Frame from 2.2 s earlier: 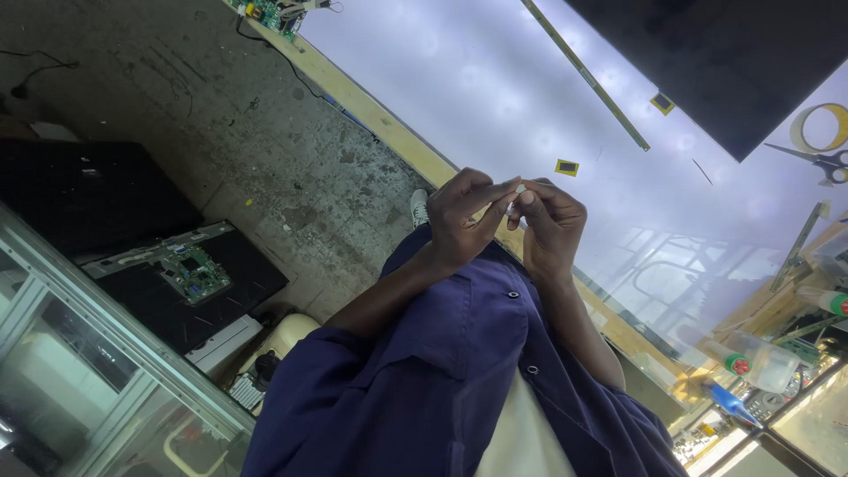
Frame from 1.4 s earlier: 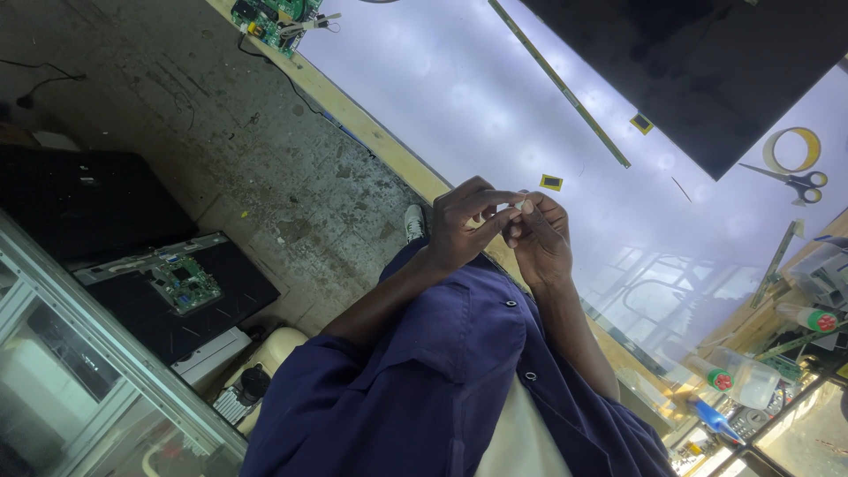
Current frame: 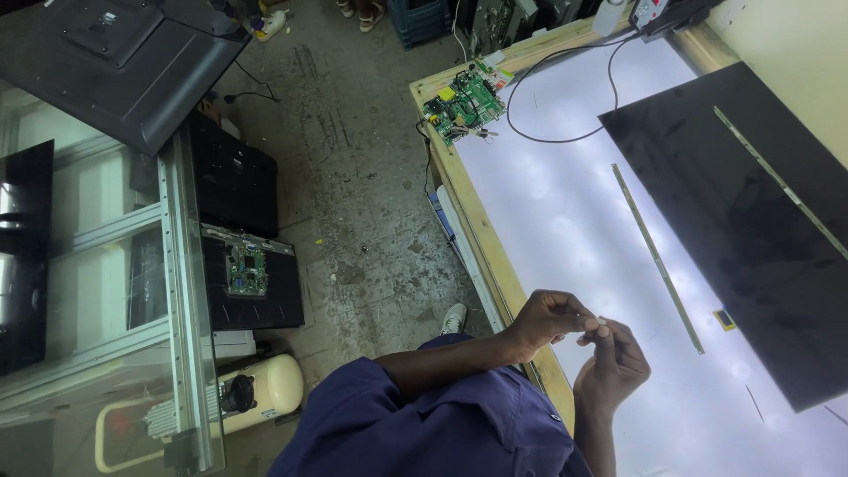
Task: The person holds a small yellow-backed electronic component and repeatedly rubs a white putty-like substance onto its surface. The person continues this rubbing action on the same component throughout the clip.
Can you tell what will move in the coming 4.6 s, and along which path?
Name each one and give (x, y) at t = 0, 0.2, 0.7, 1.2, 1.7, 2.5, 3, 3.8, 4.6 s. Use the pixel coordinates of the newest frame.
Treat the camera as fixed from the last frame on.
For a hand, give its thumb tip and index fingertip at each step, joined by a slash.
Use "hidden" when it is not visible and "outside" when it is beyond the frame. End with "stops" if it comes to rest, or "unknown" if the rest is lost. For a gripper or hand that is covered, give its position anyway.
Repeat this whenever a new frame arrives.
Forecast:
small white putty-like wad: (600, 322) (609, 325) (599, 320) (573, 303) (554, 296) (577, 311) (582, 288) (581, 267) hidden
translucent dispenser bottle with metal cap: (608, 17) (608, 17) (608, 17) (608, 17) (608, 17) (608, 17) (608, 17) outside (668, 185)
left hand: (594, 321)/(591, 322) (588, 313)/(597, 313) (601, 322)/(597, 316) (569, 295)/(573, 296) (547, 290)/(551, 290) (574, 307)/(573, 313) (587, 225)/(590, 229) (635, 2)/outside (666, 199)/(674, 170)
right hand: (600, 324)/(600, 322) (611, 327)/(612, 325) (595, 325)/(592, 321) (575, 303)/(578, 303) (552, 297)/(558, 294) (576, 312)/(577, 313) (582, 284)/(577, 296) (581, 266)/(578, 268) (601, 282)/(601, 286)

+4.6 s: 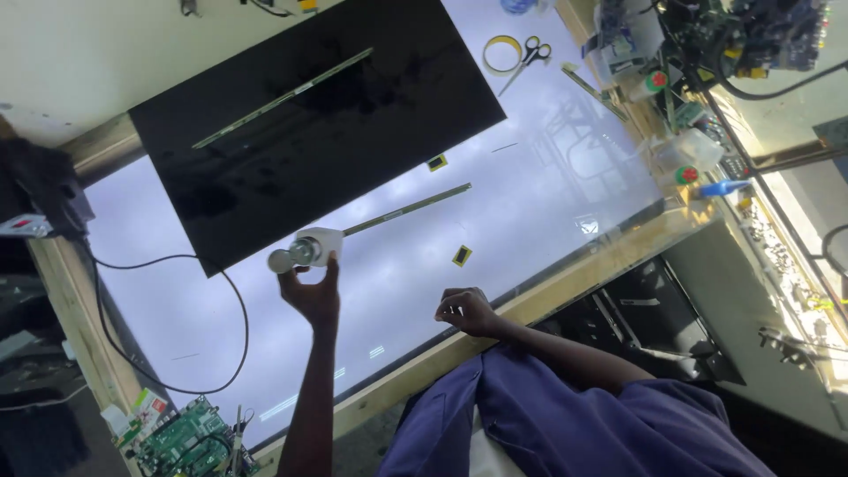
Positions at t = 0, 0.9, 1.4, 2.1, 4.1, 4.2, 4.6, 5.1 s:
small white putty-like wad: hidden (603, 259) (663, 124) (629, 115) hidden hidden hidden (627, 122)
yellow-backed electronic component: (461, 256) (461, 256) (461, 256) (461, 256) (535, 201) stops
translucent dispenser bottle with metal cap: (315, 246) (612, 133) stops
left hand: (335, 254)/(302, 253) (619, 165)/(597, 125) (479, 292)/(482, 284) (471, 292)/(477, 286) (516, 193)/(534, 173) (517, 192)/(534, 175) (520, 193)/(534, 174) (526, 198)/(535, 173)
right hand: (436, 316)/(441, 316) (603, 260)/(605, 263) (662, 124)/(665, 125) (630, 117)/(634, 116) (636, 120)/(634, 126) stops

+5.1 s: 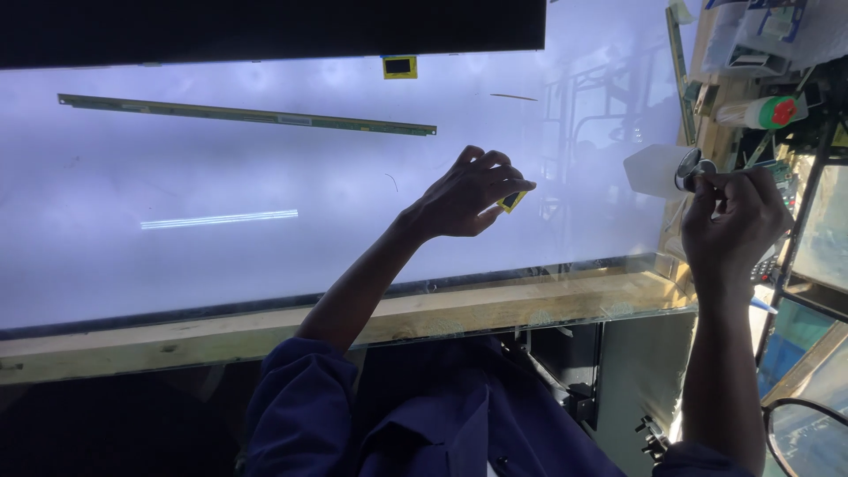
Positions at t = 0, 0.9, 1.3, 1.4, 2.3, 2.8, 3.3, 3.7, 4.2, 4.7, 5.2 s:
small white putty-like wad: (698, 176) (557, 200) (556, 196) (556, 195) (517, 184) (514, 188) (531, 176) stops
yellow-backed electronic component: (511, 197) (514, 170) (516, 164) (517, 165) (513, 163) (512, 159) (516, 159) stops
left hand: (502, 205)/(532, 183) (509, 168)/(513, 164) (492, 174)/(512, 164) (499, 174)/(512, 167) (508, 159)/(503, 165) (508, 159)/(500, 166) (507, 170)/(499, 177) (507, 172)/(493, 179) (506, 170)/(492, 179) (509, 173)/(503, 175) (509, 170)/(504, 172)
right hand: (710, 180)/(702, 184) (555, 197)/(558, 198) (555, 194)/(560, 194) (555, 192)/(559, 193) (516, 182)/(521, 184) (513, 184)/(518, 190) (531, 174)/(535, 181) (522, 177)/(525, 183) (527, 177)/(529, 186) (524, 175)/(528, 181) (525, 172)/(529, 180)

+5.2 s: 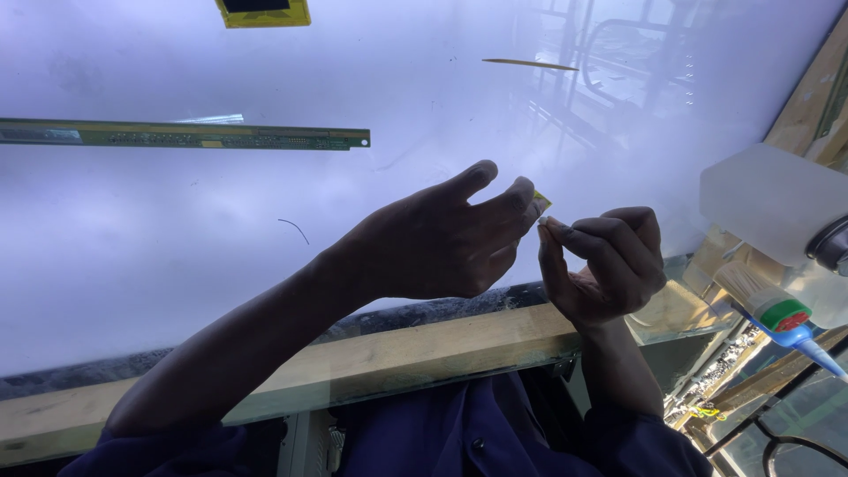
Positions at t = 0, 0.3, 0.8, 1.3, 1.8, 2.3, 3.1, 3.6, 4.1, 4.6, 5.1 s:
small white putty-like wad: (543, 220) (546, 217) (561, 218) (560, 210) (560, 204) (563, 229) (524, 239) (519, 238) (520, 236) (560, 242) (571, 240)
yellow-backed electronic component: (539, 204) (540, 204) (537, 207) (538, 206) (539, 205) (533, 212) (526, 213) (525, 212) (527, 213) (532, 218) (543, 226)
left hand: (518, 229)/(508, 221) (521, 226)/(504, 220) (525, 226)/(534, 205) (526, 230)/(528, 205) (529, 227)/(539, 194) (528, 227)/(517, 225) (518, 233)/(509, 218) (517, 233)/(520, 208) (519, 233)/(521, 210) (521, 221)/(532, 229) (520, 208)/(565, 201)
right hand: (542, 215)/(550, 230) (546, 213)/(553, 233) (562, 211)/(567, 237) (563, 203)/(567, 234) (563, 199)/(569, 226) (566, 221)/(569, 240) (531, 234)/(533, 249) (528, 237)/(529, 251) (530, 236)/(530, 247) (564, 237)/(568, 255) (575, 235)/(579, 251)

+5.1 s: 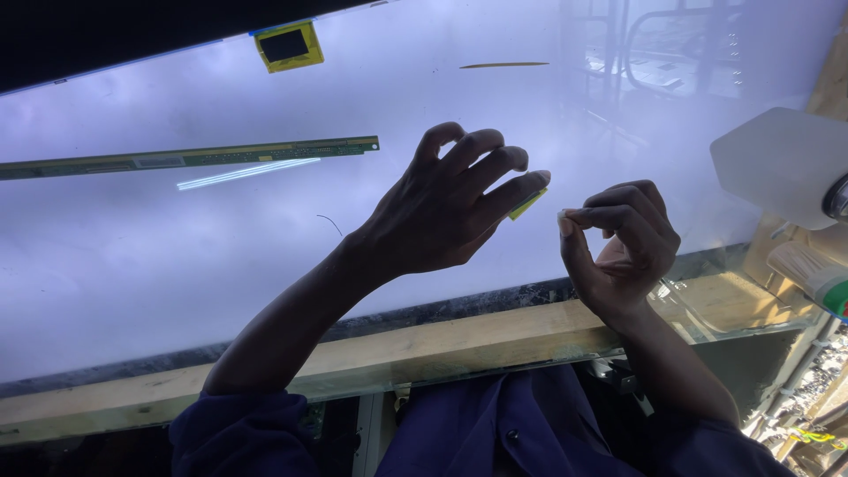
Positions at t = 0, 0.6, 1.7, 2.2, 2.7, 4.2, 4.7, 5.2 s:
small white putty-like wad: (562, 215) (543, 226) (523, 210) (535, 208) (735, 265) (512, 212) (517, 213) (519, 213)
yellow-backed electronic component: (526, 200) (515, 186) (508, 177) (510, 175) (513, 202) (503, 184) stops
left hand: (506, 187)/(540, 175) (507, 185)/(510, 184) (498, 201)/(478, 217) (496, 199)/(474, 217) (499, 211)/(503, 209) (473, 215)/(471, 213) (480, 224)/(475, 221) (478, 220)/(481, 214)
right hand: (565, 209)/(570, 224) (552, 224)/(552, 236) (522, 200)/(531, 209) (535, 201)/(544, 217) (749, 254)/(748, 274) (509, 209)/(519, 216) (515, 212)/(527, 219) (521, 211)/(530, 221)

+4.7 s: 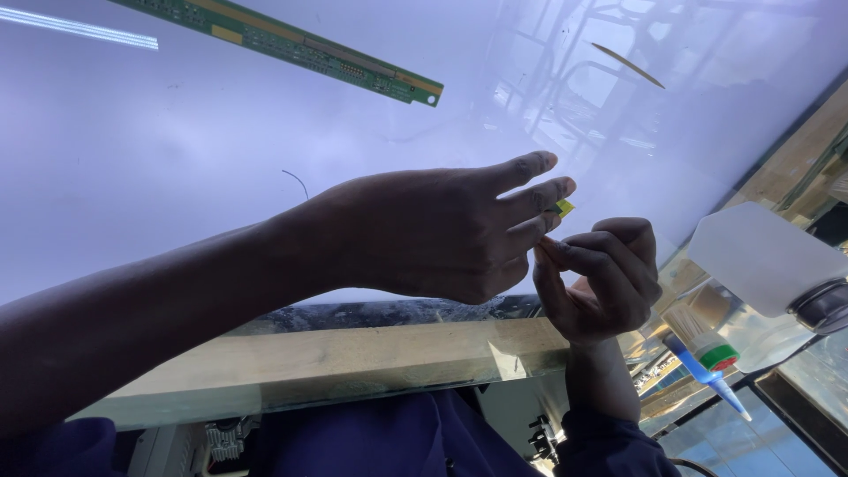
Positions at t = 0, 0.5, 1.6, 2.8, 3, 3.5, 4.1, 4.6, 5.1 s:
small white putty-like wad: (541, 241) (542, 242) (544, 245) (545, 242) (559, 242) (570, 242) (574, 237) (571, 234) (566, 229)
yellow-backed electronic component: (560, 209) (559, 211) (560, 209) (571, 218) (579, 219) (579, 222) (587, 218) stops
left hand: (515, 248)/(498, 240) (514, 243)/(508, 233) (513, 248)/(527, 220) (536, 245)/(571, 218) (550, 248)/(578, 221) (553, 248)/(579, 227) (557, 247)/(589, 221) stops
right hand: (541, 240)/(550, 251) (547, 241)/(551, 254) (548, 241)/(555, 263) (556, 237)/(557, 256) (567, 238)/(567, 257) (573, 237)/(572, 257) (577, 232)/(579, 255) (575, 230)/(579, 254) (575, 228)/(576, 248)

